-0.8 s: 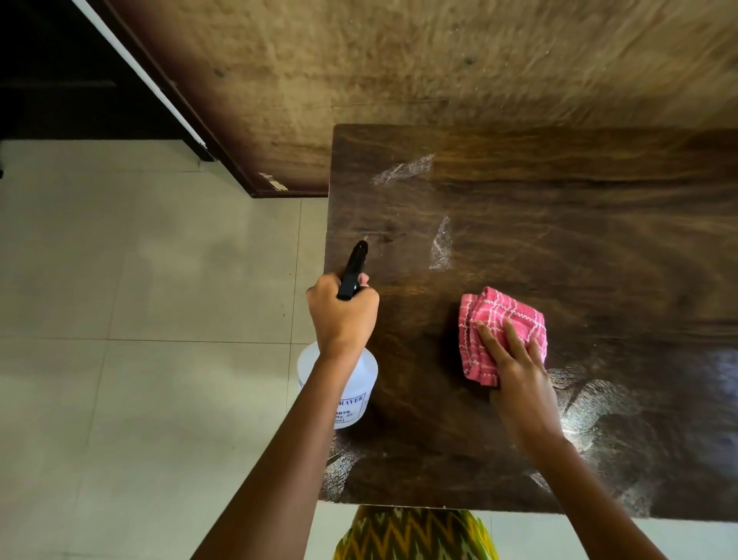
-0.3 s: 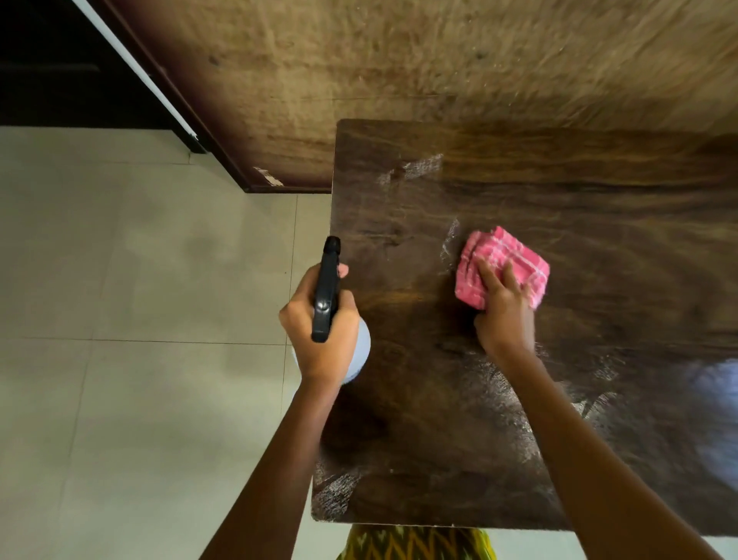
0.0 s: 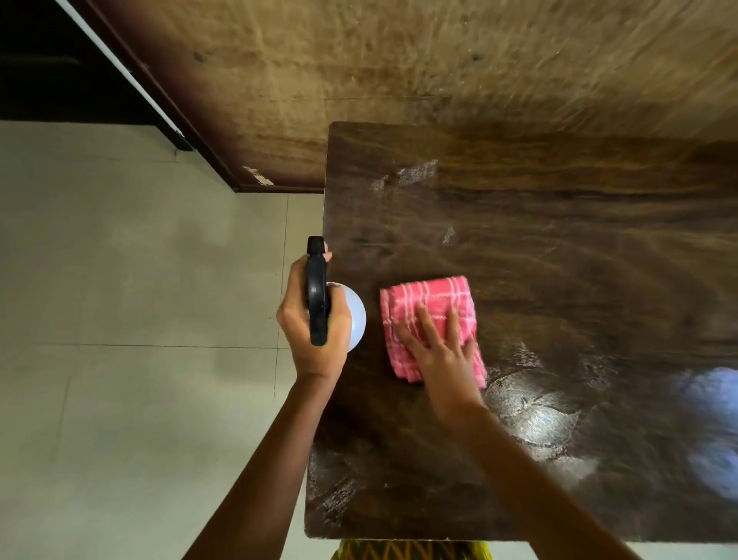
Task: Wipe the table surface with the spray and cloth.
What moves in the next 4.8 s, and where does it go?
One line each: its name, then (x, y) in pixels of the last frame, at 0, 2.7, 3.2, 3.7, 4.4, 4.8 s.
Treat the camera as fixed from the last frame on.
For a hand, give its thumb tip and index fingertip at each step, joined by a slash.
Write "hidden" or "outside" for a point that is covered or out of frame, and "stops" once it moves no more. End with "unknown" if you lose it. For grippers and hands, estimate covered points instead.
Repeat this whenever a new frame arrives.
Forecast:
white spray bottle with black trigger: (329, 306) (324, 313) (325, 311) (327, 312) (328, 307) (330, 327)
pink checked cloth: (431, 329) (425, 158) (424, 137) (432, 158) (353, 130) (421, 183)
left hand: (335, 280)/(328, 253) (322, 293)/(325, 285) (324, 288)/(327, 285) (324, 291)/(327, 283) (323, 284)/(320, 261) (297, 278)/(319, 272)
right hand: (439, 365)/(404, 314) (422, 192)/(392, 151) (420, 176)/(389, 129) (431, 195)/(400, 147) (361, 165)/(318, 123) (429, 217)/(389, 172)

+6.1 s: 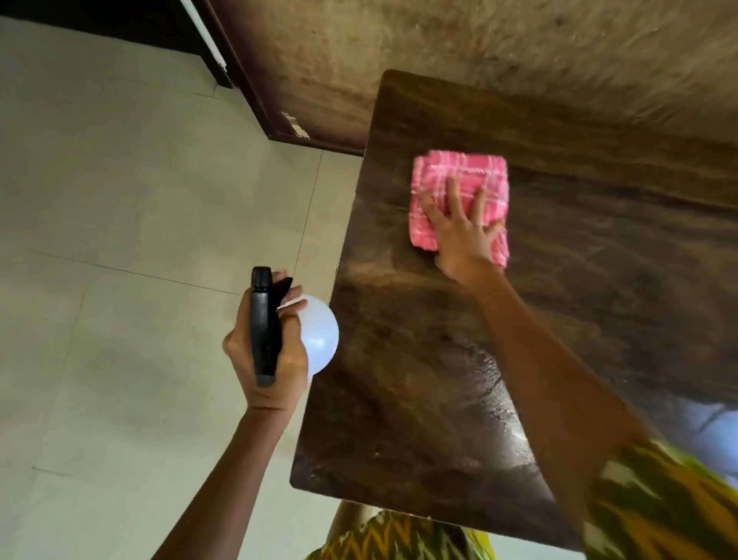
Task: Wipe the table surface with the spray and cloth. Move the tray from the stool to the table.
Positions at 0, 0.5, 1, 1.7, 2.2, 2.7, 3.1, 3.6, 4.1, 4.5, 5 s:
white spray bottle with black trigger: (291, 330) (262, 392) (261, 412) (264, 400) (318, 459) (330, 453) (330, 453) (330, 453) hidden hidden hidden
pink checked cloth: (459, 208) (457, 293) (430, 361) (391, 347) (431, 425) (419, 445) (436, 515) (436, 515) (436, 515) hidden hidden
left hand: (288, 300)/(282, 274) (255, 371)/(255, 348) (253, 393)/(256, 369) (258, 384)/(259, 352) (329, 464)/(318, 432) (358, 501)/(293, 441) outside unknown
right hand: (446, 248)/(420, 184) (456, 340)/(419, 285) (438, 429)/(392, 356) (378, 396)/(351, 340) (398, 449)/(402, 393) (379, 499)/(386, 423) outside unknown

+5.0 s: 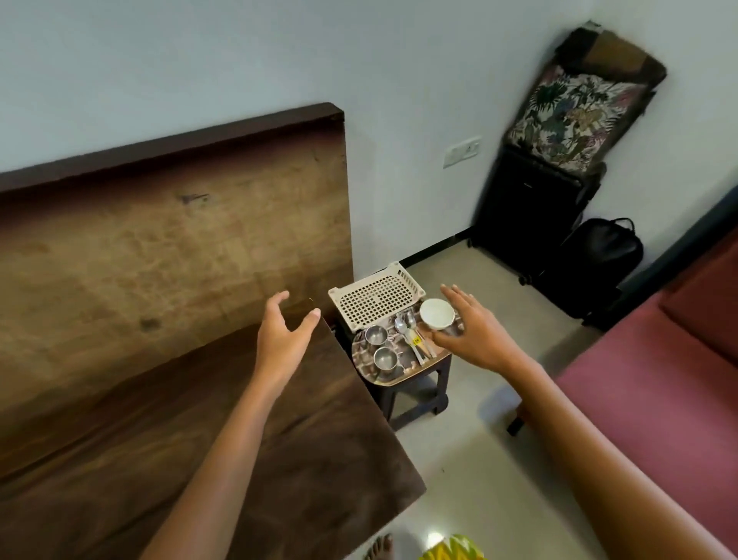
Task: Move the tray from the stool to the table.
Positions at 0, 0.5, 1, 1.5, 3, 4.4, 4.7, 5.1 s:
printed serving tray with cups, spoons and bowl: (401, 345) (401, 345) (401, 345) (410, 340) (402, 220) outside outside (65, 507)
left hand: (315, 307)/(288, 288) (369, 304)/(363, 309) (377, 374)/(384, 379) (369, 374)/(375, 366) (296, 216)/(313, 227) outside outside outside
right hand: (425, 332)/(441, 281) (459, 276)/(462, 269) (458, 301)/(453, 312) (442, 304)/(441, 310) (465, 161)/(455, 170) (63, 324)/(79, 362) (73, 375)/(85, 412) (150, 420)/(164, 438)

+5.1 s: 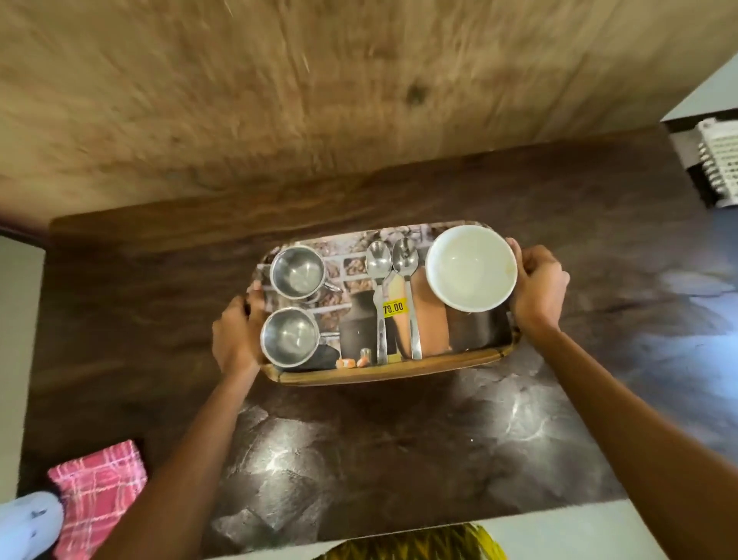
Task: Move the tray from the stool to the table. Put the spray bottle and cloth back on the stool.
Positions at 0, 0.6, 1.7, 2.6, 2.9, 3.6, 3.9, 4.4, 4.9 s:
white spray bottle with black trigger: (25, 525) (25, 525) (25, 525) (25, 525) (25, 525) (5, 550) outside hidden hidden
pink checked cloth: (97, 494) (97, 494) (97, 494) (97, 494) (97, 494) (107, 513) outside hidden hidden
left hand: (249, 280)/(258, 309) (277, 309)/(272, 316) (258, 351)/(265, 367) outside outside outside outside unknown
right hand: (516, 236)/(514, 268) (488, 250)/(497, 268) (506, 273)/(503, 290) outside outside/(60, 498) (111, 548)/(89, 504) outside unknown

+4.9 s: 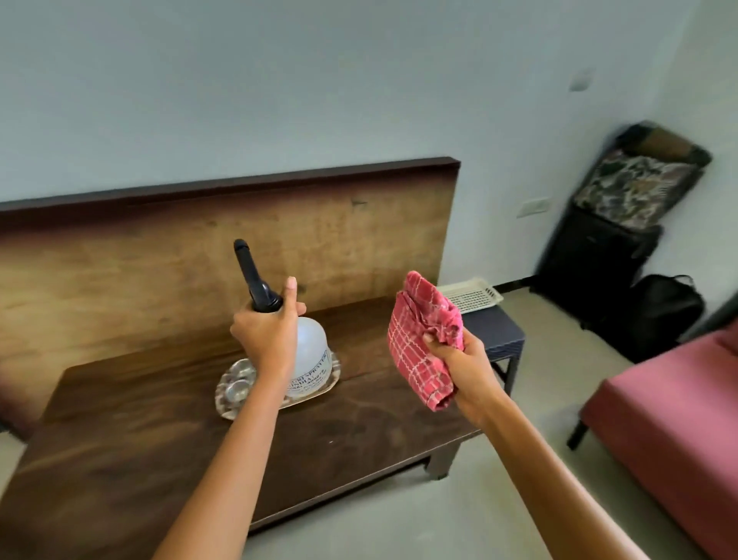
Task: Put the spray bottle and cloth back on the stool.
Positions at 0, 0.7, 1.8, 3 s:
white spray bottle with black trigger: (294, 341) (445, 250) (457, 277) (448, 301)
pink checked cloth: (424, 339) (531, 250) (472, 281) (475, 294)
left hand: (292, 277)/(295, 299) (452, 212)/(451, 227) (461, 269)/(460, 267) (444, 308)/(446, 307)
right hand: (423, 336)/(424, 319) (531, 243)/(529, 235) (482, 300)/(471, 282) (490, 288)/(488, 286)

